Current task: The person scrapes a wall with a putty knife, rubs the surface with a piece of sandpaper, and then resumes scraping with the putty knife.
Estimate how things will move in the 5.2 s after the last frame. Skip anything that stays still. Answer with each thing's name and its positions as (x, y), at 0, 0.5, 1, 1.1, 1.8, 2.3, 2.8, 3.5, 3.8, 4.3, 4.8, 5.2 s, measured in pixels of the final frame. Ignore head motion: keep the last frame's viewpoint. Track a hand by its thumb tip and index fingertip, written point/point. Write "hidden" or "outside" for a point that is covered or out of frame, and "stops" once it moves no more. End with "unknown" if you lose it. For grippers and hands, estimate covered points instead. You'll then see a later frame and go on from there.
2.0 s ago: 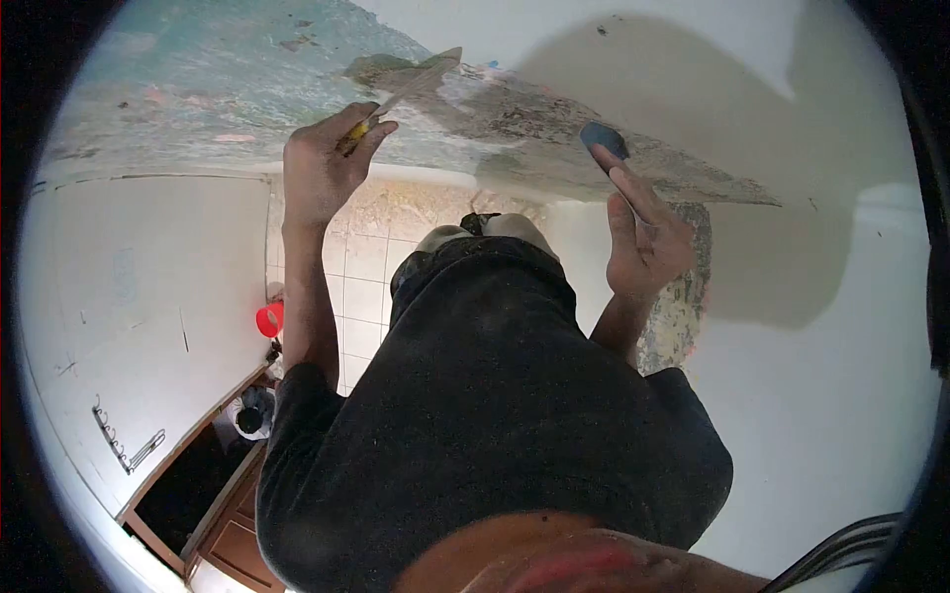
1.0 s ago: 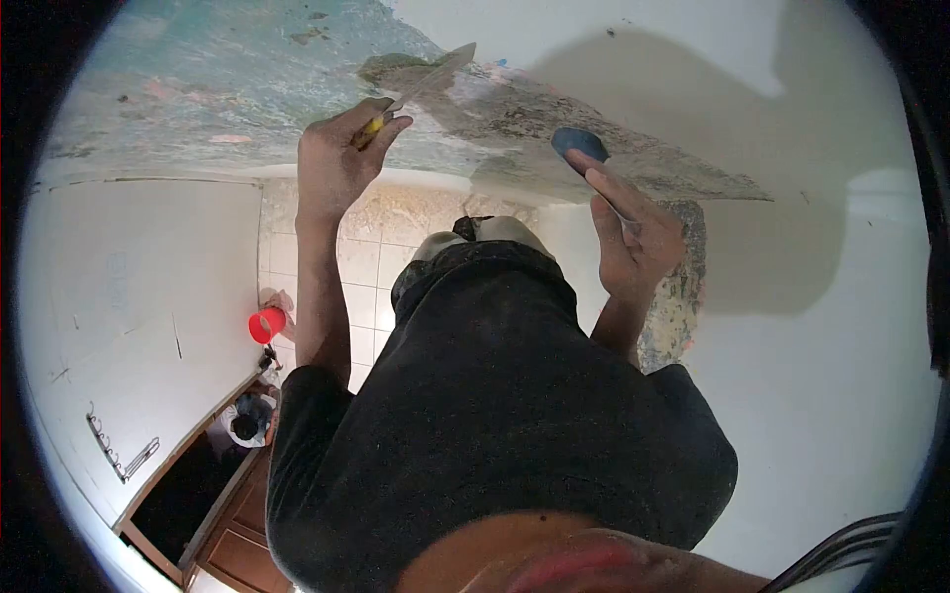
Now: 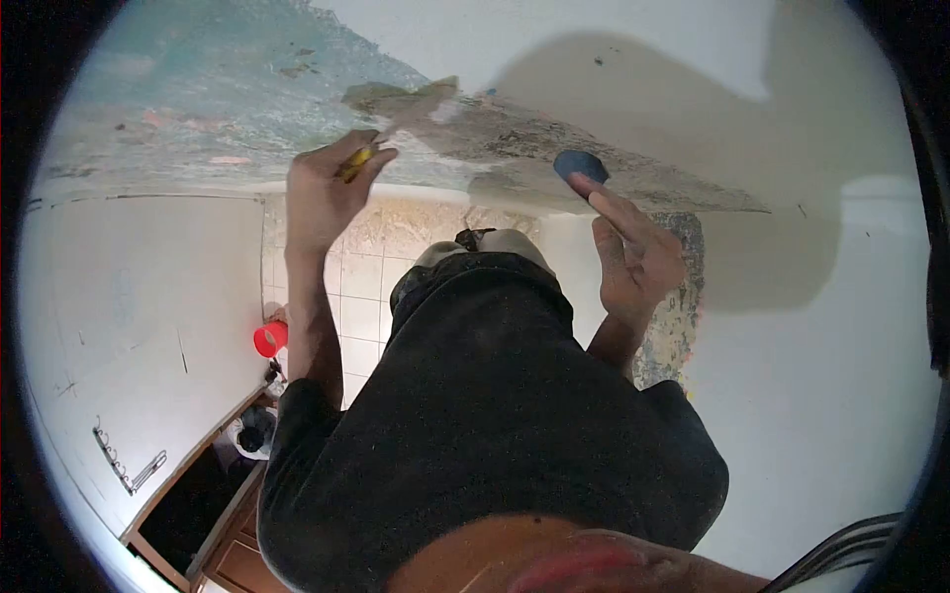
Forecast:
putty knife with yellow handle: (395, 127) (390, 125) (389, 120) (382, 122) (383, 123) (390, 124) (404, 123) (366, 114) (347, 116) (341, 107) (355, 103) (332, 104)
piece of blue-grey sandpaper: (583, 172) (556, 167) (562, 172) (570, 174) (566, 184) (568, 194) (578, 187) (574, 190) (572, 193) (583, 194) (567, 196) (566, 200)
left hand: (392, 154)/(378, 140) (391, 160)/(378, 144) (381, 151)/(369, 134) (377, 154)/(367, 138) (381, 155)/(364, 139) (390, 153)/(371, 139) (394, 151)/(379, 136) (363, 147)/(350, 130) (339, 152)/(326, 137) (331, 138)/(318, 124) (340, 132)/(326, 129) (328, 133)/(316, 129)
right hand: (594, 213)/(590, 188) (572, 212)/(567, 186) (581, 218)/(571, 193) (584, 221)/(574, 195) (580, 229)/(571, 204) (582, 239)/(573, 216) (595, 234)/(587, 208) (585, 235)/(579, 210) (585, 245)/(577, 217) (591, 250)/(585, 218) (581, 245)/(574, 223) (584, 243)/(575, 221)

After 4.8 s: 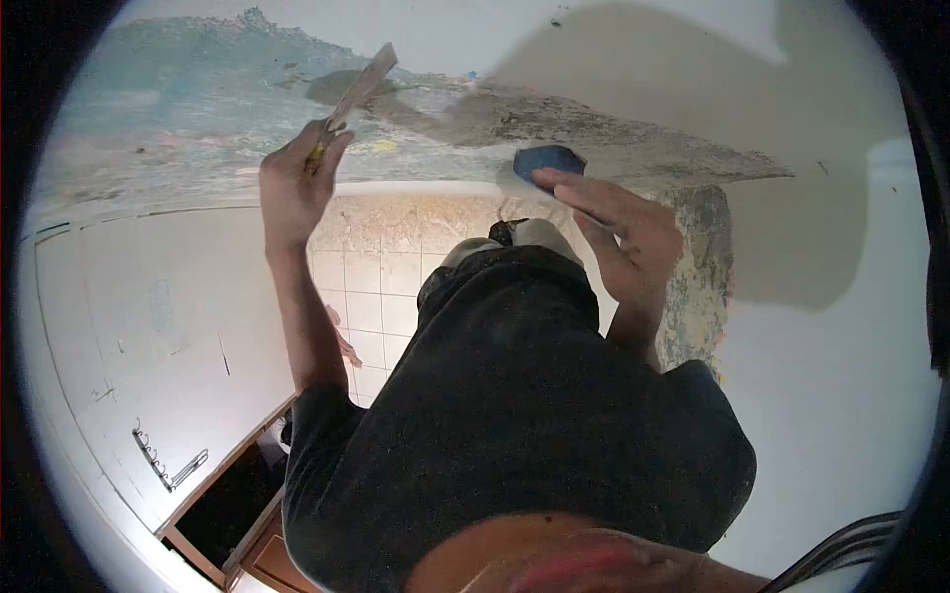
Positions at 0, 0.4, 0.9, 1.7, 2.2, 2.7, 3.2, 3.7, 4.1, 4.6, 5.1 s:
putty knife with yellow handle: (347, 105) (325, 109) (332, 112) (356, 105) (352, 103) (360, 106) (369, 107) (372, 101) (348, 105) (347, 113) (359, 109)
piece of blue-grey sandpaper: (549, 166) (550, 171) (539, 175) (544, 165) (546, 154) (680, 183) (647, 160) (614, 149) (680, 176) (664, 173) (645, 164)
right hand: (572, 216)/(558, 192) (576, 214)/(560, 191) (564, 219)/(545, 196) (572, 217)/(550, 192) (573, 198)/(556, 170) (662, 194)/(688, 172) (622, 181)/(644, 149) (604, 178)/(618, 147) (659, 184)/(674, 151) (651, 192)/(669, 157) (636, 190)/(638, 158)

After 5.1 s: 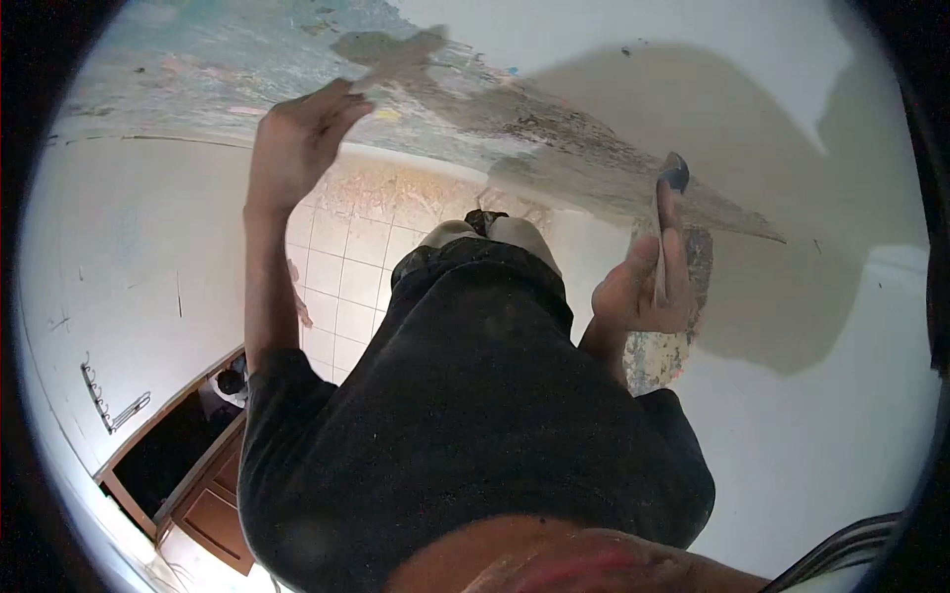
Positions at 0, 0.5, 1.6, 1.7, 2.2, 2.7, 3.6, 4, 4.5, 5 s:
putty knife with yellow handle: (384, 73) (398, 77) (385, 69) (402, 67) (386, 71) (394, 75) (441, 85) (410, 84) (405, 82) (402, 77)
piece of blue-grey sandpaper: (667, 211) (637, 171) (601, 172) (610, 171) (610, 171) (625, 182) (581, 185) (576, 192) (561, 198) (559, 204)
left hand: (356, 109)/(344, 102) (368, 111)/(357, 101) (367, 107)/(355, 101) (380, 103)/(372, 93) (377, 104)/(363, 96) (379, 112)/(365, 109) (415, 120)/(405, 105) (391, 120)/(384, 103) (402, 116)/(392, 102) (384, 118)/(376, 103)
right hand: (650, 231)/(664, 204) (631, 229)/(643, 201) (607, 228)/(610, 203) (610, 226)/(613, 202) (617, 223)/(622, 203) (628, 238)/(638, 216) (579, 235)/(583, 215) (591, 248)/(583, 223) (584, 251)/(570, 227) (583, 259)/(567, 235)

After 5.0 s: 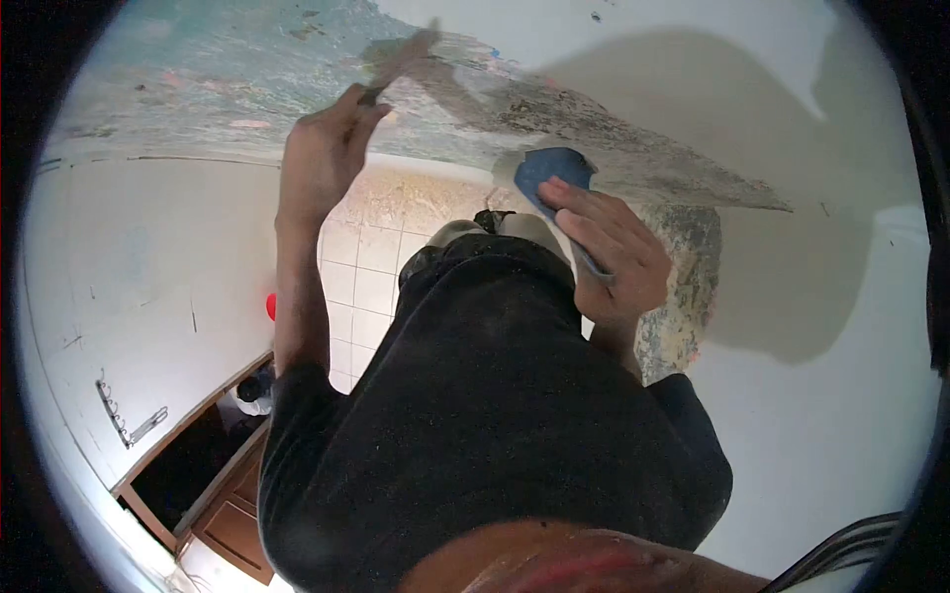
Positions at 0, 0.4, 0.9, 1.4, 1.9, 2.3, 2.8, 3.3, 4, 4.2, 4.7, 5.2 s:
putty knife with yellow handle: (390, 73) (432, 110) (519, 149) (537, 153) (503, 144) (501, 117) (499, 121) (498, 115) (501, 104) (504, 107) (509, 103) (514, 101)
piece of blue-grey sandpaper: (551, 176) (551, 241) (511, 196) (482, 206) (393, 174) (408, 185) (395, 181) (393, 187) (391, 187) (387, 188) (389, 198) (392, 196)
left hand: (376, 113)/(367, 100) (427, 143)/(422, 149) (506, 173)/(505, 143) (480, 206)/(477, 204) (396, 172)/(388, 180) (414, 186)/(401, 195) (400, 180)/(389, 189) (399, 187)/(388, 197) (396, 186)/(387, 196) (394, 184)/(386, 196) (388, 197)/(385, 201) (392, 194)/(387, 200)
right hand: (581, 232)/(559, 205) (549, 223)/(551, 202) (477, 192)/(484, 166) (478, 142)/(473, 117) (479, 170)/(479, 171) (468, 151)/(471, 150) (467, 158)/(468, 157) (462, 151)/(465, 148) (463, 148)/(467, 149) (462, 152)/(464, 147) (469, 146)/(471, 143) (469, 145)/(473, 141)

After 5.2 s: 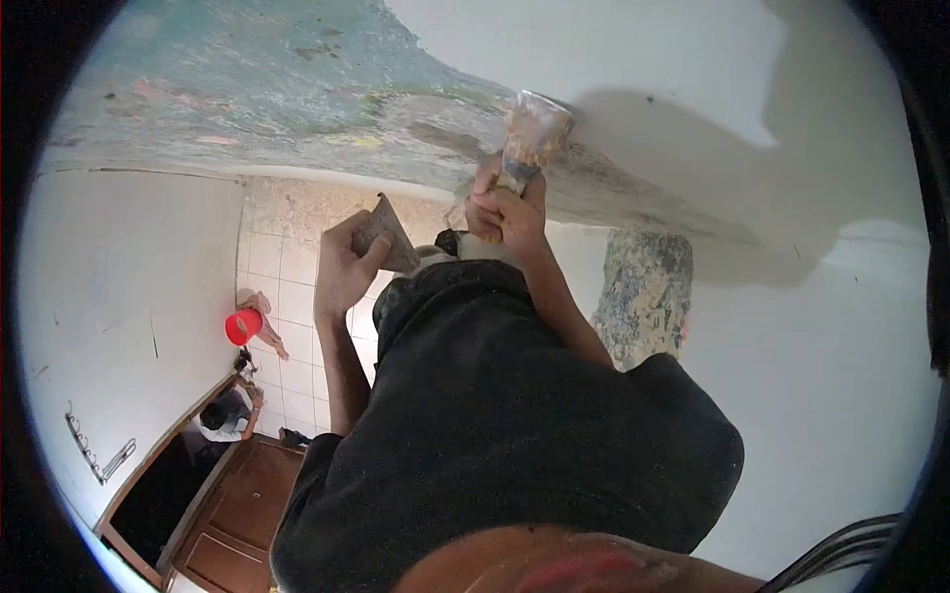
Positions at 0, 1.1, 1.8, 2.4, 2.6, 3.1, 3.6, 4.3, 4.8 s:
putty knife with yellow handle: (528, 151) (511, 155) (593, 214) (607, 217) (615, 215) stops
piece of blue-grey sandpaper: (386, 237) (345, 238) (427, 215) (470, 222) (486, 223) (513, 224) (517, 197) (504, 204) (499, 209)
left hand: (387, 235)/(380, 241) (342, 237)/(335, 245) (424, 212)/(412, 217) (466, 224)/(457, 224) (477, 223)/(470, 224) (514, 228)/(510, 208) (528, 203)/(518, 184) (514, 216)/(508, 197) (509, 220)/(503, 200)
right hand: (480, 194)/(484, 189) (466, 198)/(470, 194) (587, 221)/(562, 242) (609, 213)/(585, 233) (616, 212)/(594, 230) stops

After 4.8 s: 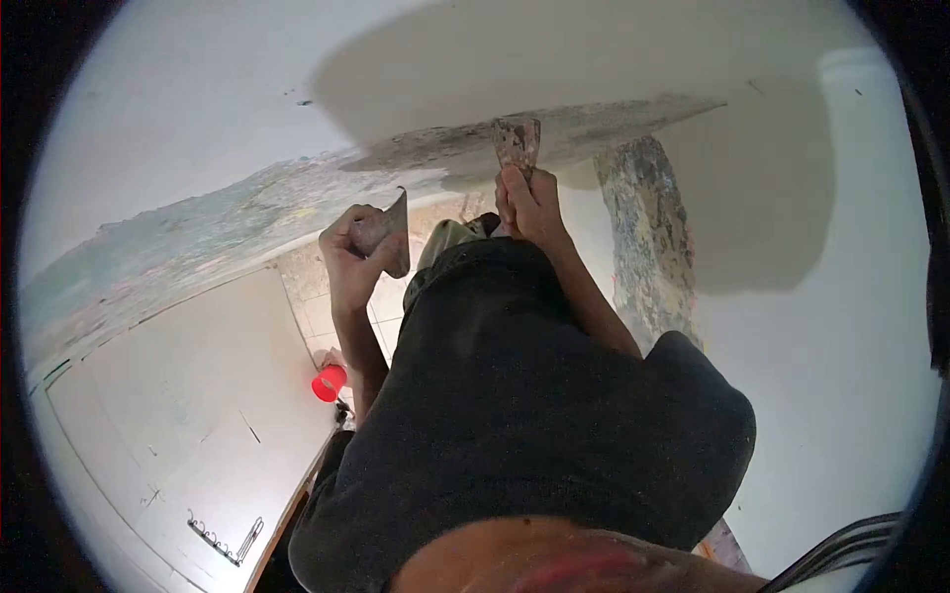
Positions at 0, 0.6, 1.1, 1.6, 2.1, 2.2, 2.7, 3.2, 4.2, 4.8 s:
putty knife with yellow handle: (517, 156) (510, 156) (511, 145) (507, 157) (506, 157) (506, 159) (499, 159) (492, 157) (484, 165) (482, 157)
piece of blue-grey sandpaper: (383, 231) (386, 224) (385, 226) (388, 228) (386, 228) (386, 228) (378, 232) (359, 238) (344, 240) (345, 234)
left hand: (398, 236)/(384, 221) (400, 228)/(384, 213) (400, 236)/(388, 224) (399, 235)/(386, 218) (400, 232)/(387, 215) (400, 234)/(387, 218) (391, 233)/(378, 220) (371, 245)/(358, 231) (358, 251)/(345, 235) (356, 244)/(344, 228)
right hand: (506, 166)/(505, 197) (500, 167)/(501, 201) (499, 159)/(501, 199) (498, 169)/(498, 202) (495, 170)/(494, 201) (495, 167)/(494, 198) (489, 165)/(491, 203) (483, 168)/(480, 201) (472, 175)/(469, 208) (474, 164)/(467, 197)

